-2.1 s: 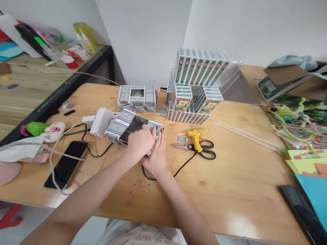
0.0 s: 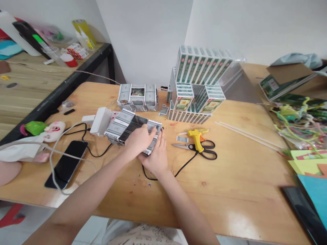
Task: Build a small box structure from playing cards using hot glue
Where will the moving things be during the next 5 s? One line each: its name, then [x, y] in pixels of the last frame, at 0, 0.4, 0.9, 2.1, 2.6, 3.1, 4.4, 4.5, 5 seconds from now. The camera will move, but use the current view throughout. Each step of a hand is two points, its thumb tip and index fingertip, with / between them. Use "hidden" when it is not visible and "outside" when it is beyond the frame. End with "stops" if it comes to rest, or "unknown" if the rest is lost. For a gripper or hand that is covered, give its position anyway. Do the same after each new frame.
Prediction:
left hand: [155, 128]/[147, 132] [154, 128]/[148, 132] [154, 128]/[146, 131] [148, 149]/[153, 132] [148, 148]/[152, 132] [149, 148]/[153, 132] [154, 149]/[154, 131] stops

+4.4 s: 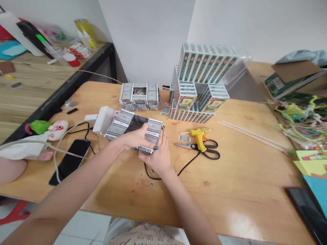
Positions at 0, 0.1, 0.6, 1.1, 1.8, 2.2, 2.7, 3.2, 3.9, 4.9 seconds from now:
left hand: [156, 148]/[156, 130] [156, 148]/[156, 130] [156, 148]/[156, 130] [156, 148]/[157, 130] [156, 148]/[157, 129] [156, 149]/[157, 128] [156, 150]/[156, 129] [159, 145]/[156, 130] [160, 142]/[157, 129] [161, 135]/[158, 128]

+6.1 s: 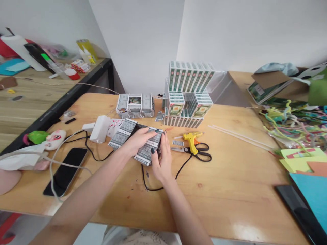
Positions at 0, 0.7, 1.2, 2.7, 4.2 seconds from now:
open gray playing-card box: [136, 140] [135, 139] [133, 140] [133, 136] [138, 132]
yellow hot glue gun: [191, 139] [191, 139] [191, 139] [191, 139] [207, 165]
left hand: [160, 134]/[159, 135] [137, 139]/[140, 139] [151, 161]/[146, 144] [148, 153]/[150, 150] [155, 150]/[152, 137]
right hand: [154, 152]/[163, 134] [164, 145]/[160, 141] [157, 132]/[155, 129] [189, 147]/[193, 140] [198, 163]/[192, 168]

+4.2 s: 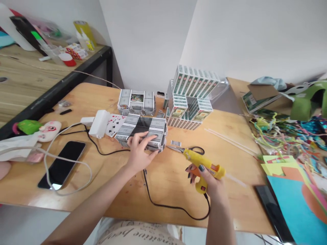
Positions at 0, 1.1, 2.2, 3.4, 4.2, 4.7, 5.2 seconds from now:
open gray playing-card box: [142, 131] [141, 131] [142, 131] [143, 131] [149, 135] stops
yellow hot glue gun: [203, 167] [175, 165] [168, 171] [177, 157] [199, 149] [195, 143] [193, 142]
left hand: [156, 150]/[155, 138] [153, 150]/[145, 133] [153, 149]/[146, 133] [156, 150]/[150, 135] [162, 157]/[163, 147] [161, 156]/[166, 149] [161, 157]/[163, 150]
right hand: [198, 166]/[191, 169] [166, 167]/[168, 171] [161, 173]/[165, 173] [170, 160]/[174, 170] [192, 152]/[197, 153] [194, 146]/[200, 142] [163, 131]/[164, 128]

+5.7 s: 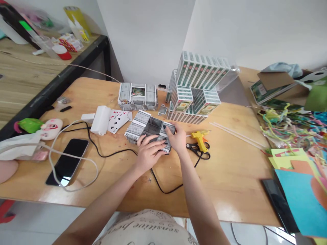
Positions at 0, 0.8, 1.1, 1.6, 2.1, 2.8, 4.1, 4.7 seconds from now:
left hand: [165, 150]/[167, 147] [167, 151]/[163, 139] [167, 151]/[164, 141] [167, 153]/[165, 143] [165, 150]/[165, 141] [164, 150]/[163, 136] [164, 154]/[165, 144] [136, 151]/[140, 151]
right hand: [167, 127]/[167, 124] [168, 128]/[167, 124] [168, 128]/[167, 124] [168, 128]/[167, 124] [168, 128]/[167, 125] [171, 128]/[168, 125] [172, 127]/[167, 125] [185, 140]/[183, 137]

